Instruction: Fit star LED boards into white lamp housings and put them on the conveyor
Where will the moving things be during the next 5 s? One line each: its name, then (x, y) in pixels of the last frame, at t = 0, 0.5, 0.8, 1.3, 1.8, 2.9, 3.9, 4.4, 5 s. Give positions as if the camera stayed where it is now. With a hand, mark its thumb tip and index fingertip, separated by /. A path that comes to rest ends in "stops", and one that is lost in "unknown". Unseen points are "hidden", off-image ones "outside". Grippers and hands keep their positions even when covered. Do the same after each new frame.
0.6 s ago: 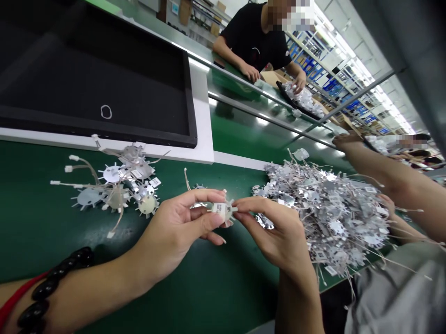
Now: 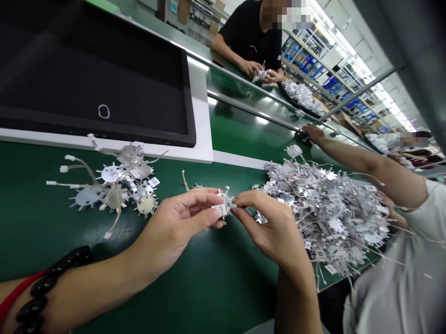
star-shaped LED board with wire: (224, 205) (226, 214) (229, 215) (228, 213) (226, 214) (236, 221) (231, 216) (238, 208) (300, 168)
left hand: (228, 207)/(227, 203) (230, 212)/(222, 199) (236, 214)/(233, 202) (233, 212)/(229, 199) (232, 212)/(229, 200) (244, 217)/(253, 198) (241, 213)/(243, 203) (238, 200)/(235, 191) (269, 166)/(261, 161)
right hand: (236, 206)/(233, 210) (236, 222)/(229, 205) (239, 220)/(230, 205) (239, 215)/(232, 216) (241, 213)/(233, 219) (255, 232)/(242, 247) (236, 227)/(232, 231) (248, 216)/(241, 223) (312, 177)/(291, 190)

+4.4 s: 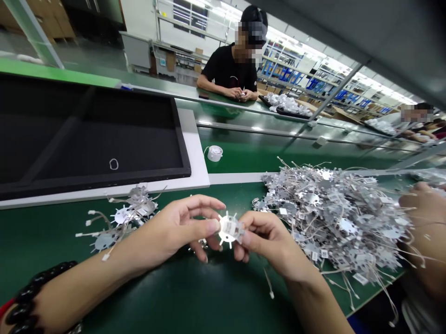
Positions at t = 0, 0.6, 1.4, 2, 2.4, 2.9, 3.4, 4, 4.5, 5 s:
star-shaped LED board with wire: (229, 229) (275, 183) (285, 182) (265, 198) (253, 204) (249, 217) (261, 207) (257, 209) (239, 211) (245, 213)
round white lamp housing: (215, 153) (215, 153) (225, 141) (242, 195) (244, 203) (238, 224) (238, 213) (230, 201) (224, 196) (221, 191)
left hand: (226, 222)/(226, 213) (240, 190)/(237, 185) (226, 151)/(225, 140) (238, 202)/(241, 170) (252, 195)/(238, 187) (258, 255)/(260, 207) (251, 238)/(249, 201) (241, 218)/(238, 185) (231, 210)/(228, 181) (227, 205)/(224, 178)
right hand: (236, 235)/(236, 242) (283, 190)/(275, 203) (299, 185)/(274, 197) (275, 207)/(263, 211) (263, 211)/(256, 214) (257, 220)/(253, 223) (272, 211)/(264, 213) (262, 217)/(255, 225) (234, 228)/(237, 221) (255, 205)/(237, 225)

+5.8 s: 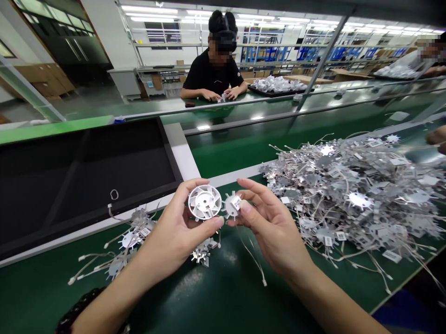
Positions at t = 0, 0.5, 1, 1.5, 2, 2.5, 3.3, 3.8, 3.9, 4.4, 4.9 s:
star-shaped LED board with wire: (233, 205) (239, 198) (235, 203) (234, 204) (236, 209) (231, 215) (231, 217) (231, 217) (231, 217) (228, 216) (225, 214)
round white lamp housing: (205, 203) (213, 211) (210, 210) (211, 211) (208, 207) (218, 215) stops
left hand: (223, 214)/(209, 187) (224, 226)/(234, 198) (223, 224)/(232, 196) (224, 224)/(231, 200) (219, 219)/(218, 188) (223, 230)/(231, 192) (227, 233)/(232, 193) (233, 236)/(233, 195) (235, 238)/(233, 196) (234, 230)/(232, 195) (231, 231)/(230, 191)
right hand: (241, 201)/(238, 182) (247, 194)/(244, 187) (236, 206)/(238, 187) (238, 207)/(232, 188) (243, 208)/(233, 203) (234, 218)/(232, 206) (234, 217)/(235, 203) (234, 220)/(235, 205) (233, 220)/(235, 205) (231, 219)/(230, 204) (229, 216)/(226, 204)

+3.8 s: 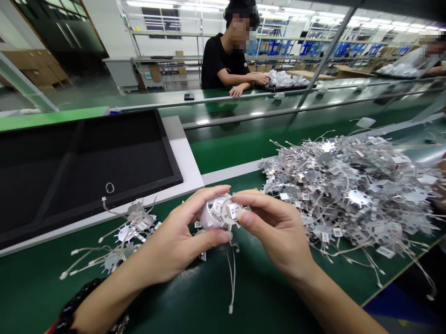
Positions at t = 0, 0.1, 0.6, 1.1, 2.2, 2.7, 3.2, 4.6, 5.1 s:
star-shaped LED board with wire: (231, 212) (230, 213) (227, 212) (224, 209) (226, 219) (225, 215) (224, 214) (225, 221) (227, 225)
round white lamp housing: (217, 213) (217, 214) (217, 212) (216, 213) (215, 216) (215, 214) (214, 214) (219, 223) (221, 223)
left hand: (232, 231)/(232, 190) (234, 234)/(233, 191) (232, 226)/(231, 190) (230, 226)/(229, 186) (226, 239)/(226, 186) (228, 237)/(224, 185) (225, 234)/(225, 190) (223, 253)/(217, 187) (222, 243)/(216, 185)
right hand: (233, 215)/(235, 200) (232, 216)/(235, 200) (230, 214)/(230, 199) (228, 211)/(225, 200) (222, 239)/(225, 204) (222, 229)/(224, 199) (221, 228)/(223, 200) (218, 245)/(231, 211) (213, 260)/(235, 219)

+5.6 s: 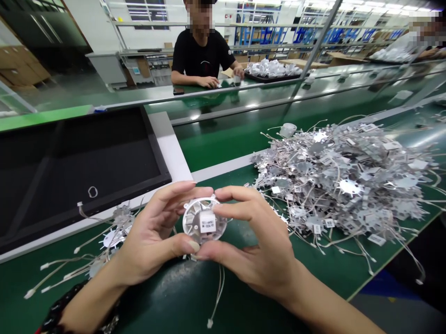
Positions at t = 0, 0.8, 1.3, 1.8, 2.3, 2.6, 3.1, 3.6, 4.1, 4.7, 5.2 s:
star-shaped LED board with wire: (205, 224) (190, 195) (188, 205) (187, 205) (189, 205) (195, 215) (189, 219) (190, 217) (190, 217) (191, 216) (184, 213)
round white lamp housing: (204, 221) (190, 199) (192, 209) (190, 208) (188, 207) (195, 215) (190, 220) (190, 218) (189, 219) (190, 217) (184, 214)
left hand: (201, 237)/(194, 186) (190, 187)/(192, 177) (196, 195)/(191, 188) (189, 186)/(191, 189) (197, 193)/(186, 186) (207, 203)/(196, 188) (194, 200)/(214, 201) (196, 205)/(214, 197) (204, 204)/(208, 201) (208, 227)/(203, 194) (195, 209)/(195, 191)
right hand: (192, 250)/(213, 221) (201, 218)/(201, 228) (206, 223)/(203, 237) (207, 221)/(204, 236) (210, 216)/(205, 224) (192, 235)/(197, 196) (194, 237)/(193, 204) (197, 235)/(195, 202) (221, 208)/(215, 222) (221, 206)/(220, 220) (215, 214)/(209, 210)

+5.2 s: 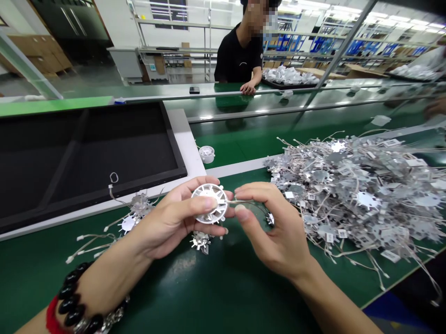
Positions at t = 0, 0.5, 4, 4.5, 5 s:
star-shaped LED board with wire: (210, 203) (216, 200) (187, 110) (187, 110) hidden
round white lamp housing: (210, 204) (215, 206) (188, 111) (188, 111) hidden
left hand: (223, 200)/(219, 185) (222, 189)/(226, 187) unknown
right hand: (239, 207)/(234, 203) (213, 228)/(219, 187) (204, 116)/(208, 112) (198, 162)/(198, 155) (202, 170)/(176, 151)

